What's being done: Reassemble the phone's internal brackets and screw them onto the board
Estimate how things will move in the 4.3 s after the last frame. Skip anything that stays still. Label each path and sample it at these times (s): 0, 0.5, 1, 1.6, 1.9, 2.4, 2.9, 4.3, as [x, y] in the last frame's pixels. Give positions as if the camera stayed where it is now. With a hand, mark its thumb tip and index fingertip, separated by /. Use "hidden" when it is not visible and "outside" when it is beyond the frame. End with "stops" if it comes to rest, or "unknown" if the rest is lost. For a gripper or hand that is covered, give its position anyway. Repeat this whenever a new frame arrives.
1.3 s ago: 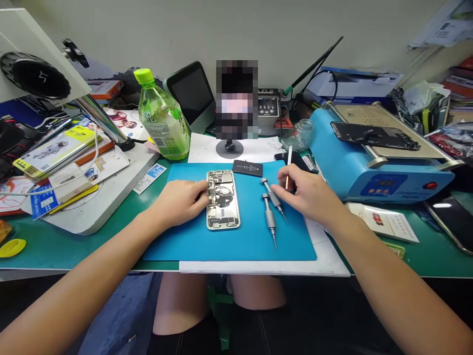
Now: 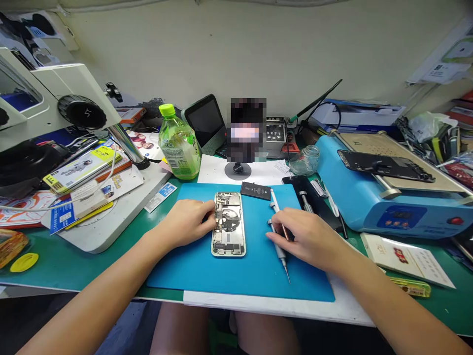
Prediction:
gray precision screwdriver: [280, 250] [266, 237] [265, 239] [265, 204] [269, 214] [256, 260] [248, 270] [188, 223]
gray precision screwdriver: [275, 211] [275, 211] [275, 211] [275, 211] [275, 211] hidden hidden [267, 240]
slim white and copper pen-like tool: [278, 211] [276, 213] [280, 214] [289, 184] [297, 198] [279, 219] [273, 227] [296, 224]
left hand: [213, 215]/[207, 220] [217, 220]/[209, 217] [218, 220]/[214, 212] [233, 240]/[238, 239] [255, 259]/[259, 258] [232, 268]/[242, 270] [249, 277]/[247, 265] [210, 251]/[215, 250]
right hand: [268, 233]/[276, 228] [263, 235]/[273, 233] [260, 237]/[274, 235] [271, 185]/[293, 188] [274, 196]/[294, 198] [258, 263]/[285, 244] [251, 268]/[279, 261] [272, 243]/[274, 240]

